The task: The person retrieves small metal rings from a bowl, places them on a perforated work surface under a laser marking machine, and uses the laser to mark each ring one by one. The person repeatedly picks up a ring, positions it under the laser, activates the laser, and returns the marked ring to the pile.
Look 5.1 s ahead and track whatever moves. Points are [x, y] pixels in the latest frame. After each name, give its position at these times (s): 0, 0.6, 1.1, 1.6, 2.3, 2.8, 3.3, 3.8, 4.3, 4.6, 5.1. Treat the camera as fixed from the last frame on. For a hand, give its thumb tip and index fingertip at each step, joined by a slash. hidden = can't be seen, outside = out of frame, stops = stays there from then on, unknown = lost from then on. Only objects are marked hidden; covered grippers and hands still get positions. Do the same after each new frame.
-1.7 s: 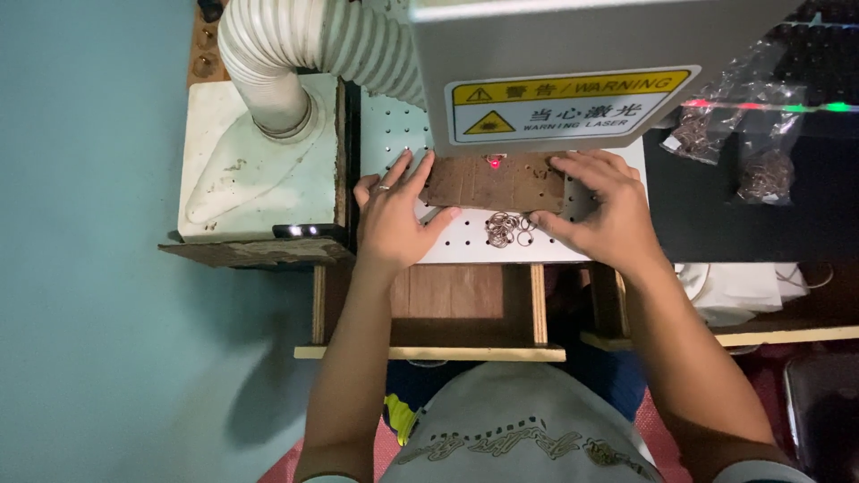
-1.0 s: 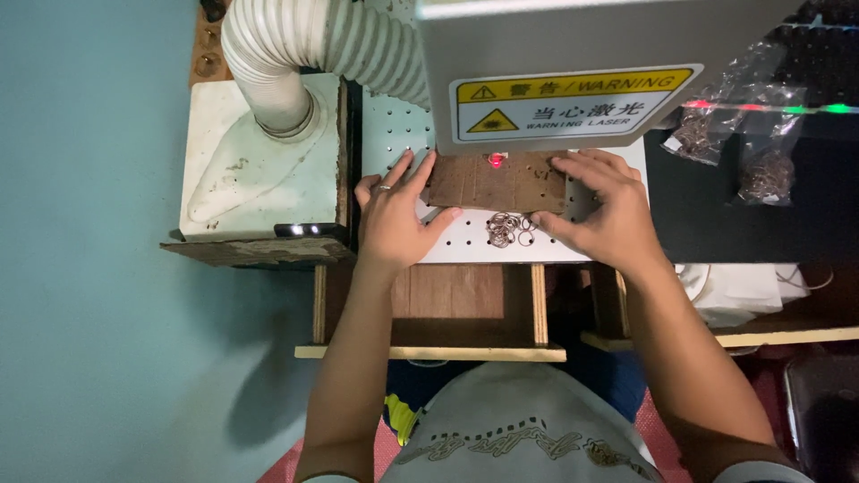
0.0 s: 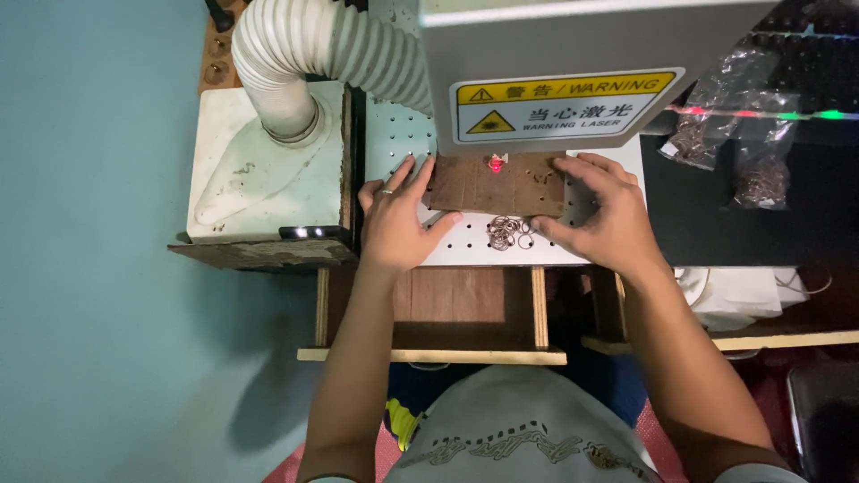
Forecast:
small metal ring: [497, 164] [497, 164] [495, 161] [522, 193] [561, 350] [562, 344] [527, 145] hidden hidden hidden hidden
small metal ring: hidden hidden hidden hidden hidden hidden hidden [527, 238] [531, 241] [537, 232] [568, 202]
left hand: [456, 219]/[429, 159] [458, 216]/[428, 157] [442, 209]/[412, 166] [476, 239]/[465, 221] [540, 345]/[546, 330] [535, 340]/[540, 326] [449, 222]/[429, 196] [452, 214]/[448, 189] [458, 224]/[450, 201] [457, 228]/[445, 201] [443, 233]/[436, 219]
right hand: [540, 226]/[558, 166] [552, 203]/[580, 147] [505, 170]/[502, 158] [517, 203]/[515, 195] [568, 344]/[593, 323] [562, 341]/[588, 319] [543, 156]/[546, 153] [532, 251]/[533, 239] [529, 243]/[539, 239] [532, 240]/[542, 243] [578, 204]/[569, 201]

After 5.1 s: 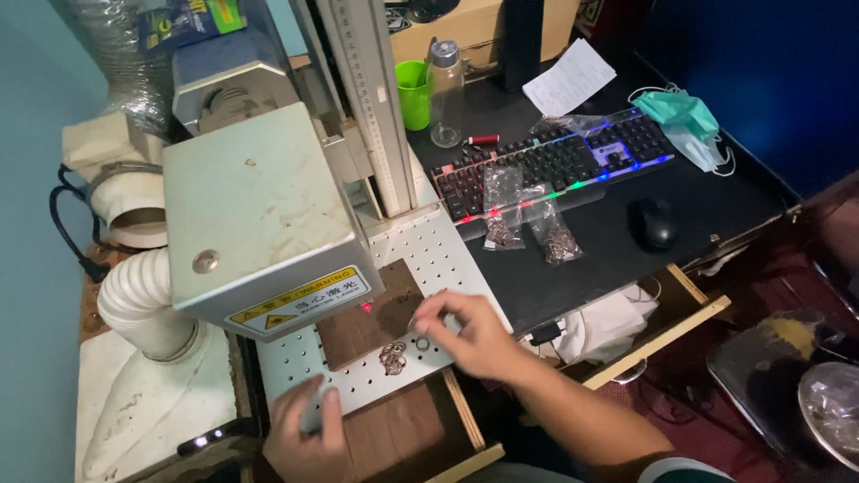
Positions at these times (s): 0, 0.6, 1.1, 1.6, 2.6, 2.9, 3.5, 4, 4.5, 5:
small metal ring: [412, 325] [391, 396] [403, 380] [391, 376] [360, 309] stops
left hand: [334, 388]/[326, 377] [388, 401]/[392, 399] [395, 386]/[392, 384] [384, 380]/[382, 375] [352, 316]/[351, 311] [351, 316]/[351, 311] [355, 315]/[354, 311] [354, 364]/[306, 330] [354, 361]/[314, 327] [354, 361]/[314, 324]
right hand: [419, 324]/[413, 323] [402, 394]/[394, 390] [412, 380]/[419, 370] [398, 377]/[404, 371] [373, 308]/[373, 305] [376, 309]/[377, 307] [369, 306]/[367, 306] [414, 331]/[408, 290] [418, 334]/[408, 297] [417, 336]/[408, 300]

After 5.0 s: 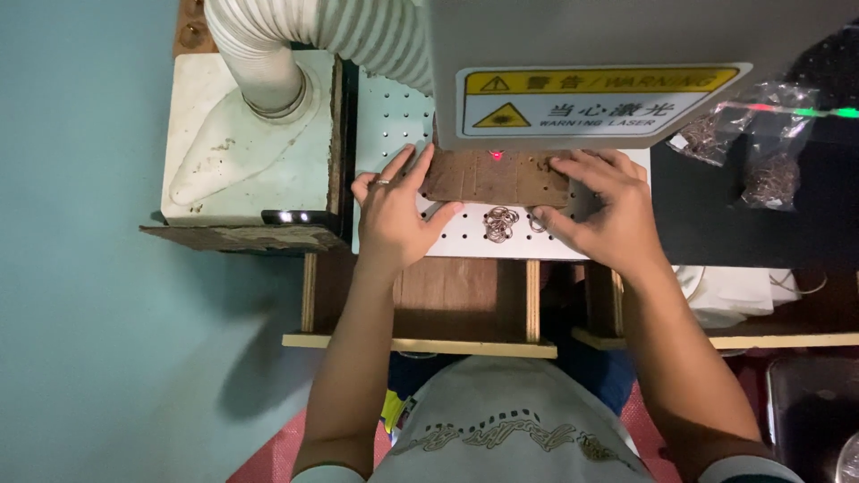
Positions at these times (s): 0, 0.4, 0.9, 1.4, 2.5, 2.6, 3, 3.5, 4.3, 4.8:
small metal ring: [497, 153] [497, 153] [497, 153] [497, 153] [497, 153] [497, 153] [520, 134] hidden hidden hidden
small metal ring: [537, 224] [537, 224] [537, 224] [537, 224] [537, 224] [537, 224] [537, 224] [539, 224] [526, 229] [508, 212]
left hand: [456, 206]/[428, 145] [455, 207]/[427, 148] [456, 208]/[428, 148] [457, 207]/[428, 147] [457, 208]/[423, 145] [457, 208]/[423, 145] [456, 209]/[421, 147] [459, 207]/[425, 144] [505, 240]/[503, 227] [498, 214]/[499, 210]
right hand: [543, 213]/[555, 166] [543, 213]/[555, 168] [543, 212]/[556, 167] [540, 214]/[554, 167] [550, 160]/[549, 138] [522, 155]/[517, 142] [538, 117]/[538, 109] [541, 230]/[552, 219] [535, 227]/[546, 217] [511, 213]/[515, 215]

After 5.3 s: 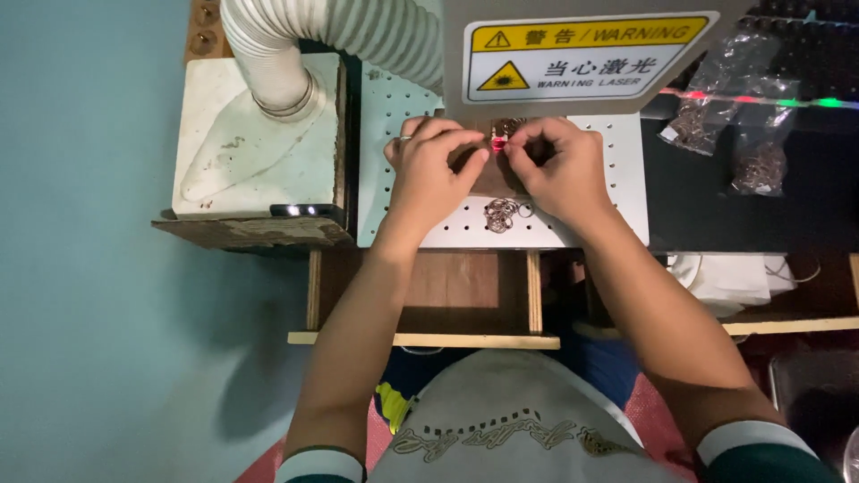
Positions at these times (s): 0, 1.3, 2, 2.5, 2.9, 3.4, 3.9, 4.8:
left hand: [483, 154]/[479, 143] [485, 149]/[488, 141] [487, 149]/[488, 142] [460, 207]/[418, 130] [459, 197]/[424, 150] stops
right hand: [510, 146]/[512, 144] [510, 150]/[521, 148] [511, 146]/[523, 146] [541, 204]/[559, 151] stops

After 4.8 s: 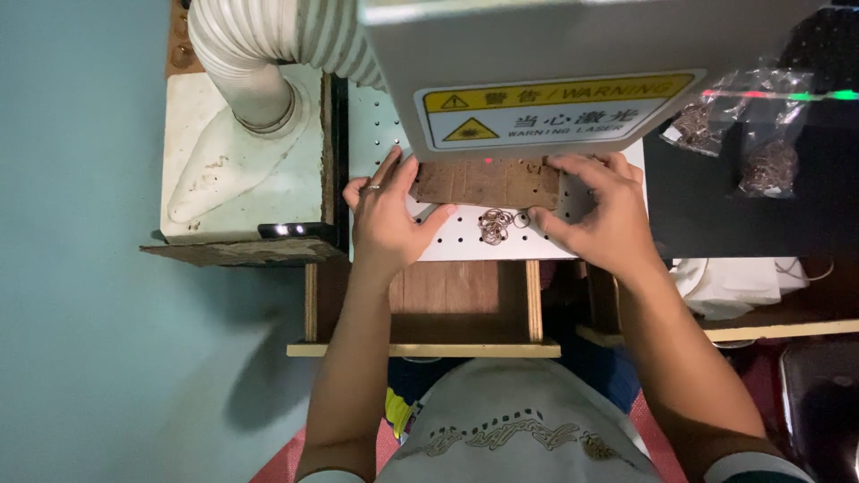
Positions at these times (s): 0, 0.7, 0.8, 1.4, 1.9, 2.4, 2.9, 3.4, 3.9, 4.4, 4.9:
small metal ring: [521, 220] [521, 220] [521, 220] [521, 220] [521, 220] [527, 218] [512, 247] [497, 214] [487, 154] stops
left hand: [454, 211]/[417, 159] [453, 210]/[416, 152] [453, 209]/[416, 152] [448, 213]/[429, 150] [447, 216]/[436, 173] [445, 211]/[420, 177] [505, 257]/[509, 252] [491, 217]/[490, 210] [475, 165]/[476, 158] [480, 161]/[481, 155] [483, 164]/[482, 156]
right hand: [536, 215]/[552, 165] [537, 220]/[560, 163] [537, 219]/[563, 161] [492, 150]/[502, 158] [543, 151]/[543, 144] [531, 224]/[531, 219] [507, 249]/[526, 229] [500, 220]/[500, 222] [504, 161]/[518, 150] [497, 156]/[503, 153] [500, 159]/[499, 156]

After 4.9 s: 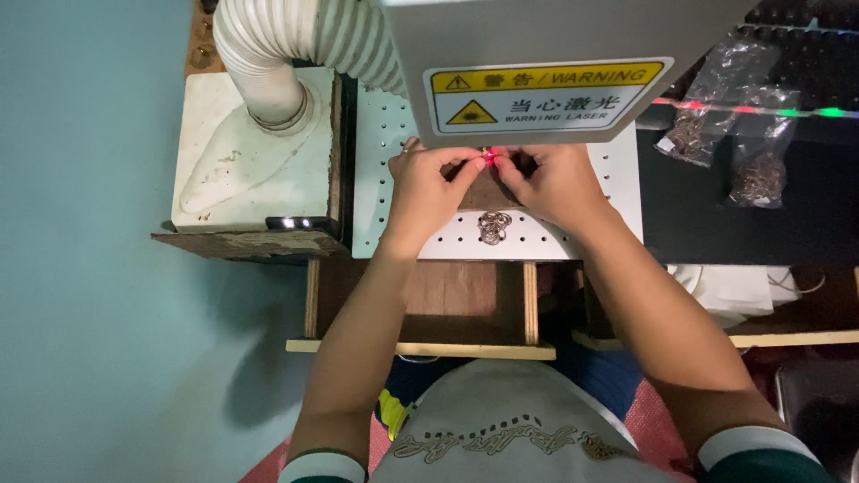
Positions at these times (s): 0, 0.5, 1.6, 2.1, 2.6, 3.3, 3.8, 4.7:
left hand: [485, 163]/[484, 156] [473, 167]/[462, 154] [462, 208]/[421, 148] stops
right hand: [501, 161]/[500, 158] [515, 159]/[522, 152] [528, 212]/[544, 162] [527, 215]/[544, 165] [527, 213]/[545, 166] [527, 214]/[544, 164] [529, 214]/[545, 164] [538, 203]/[569, 151]

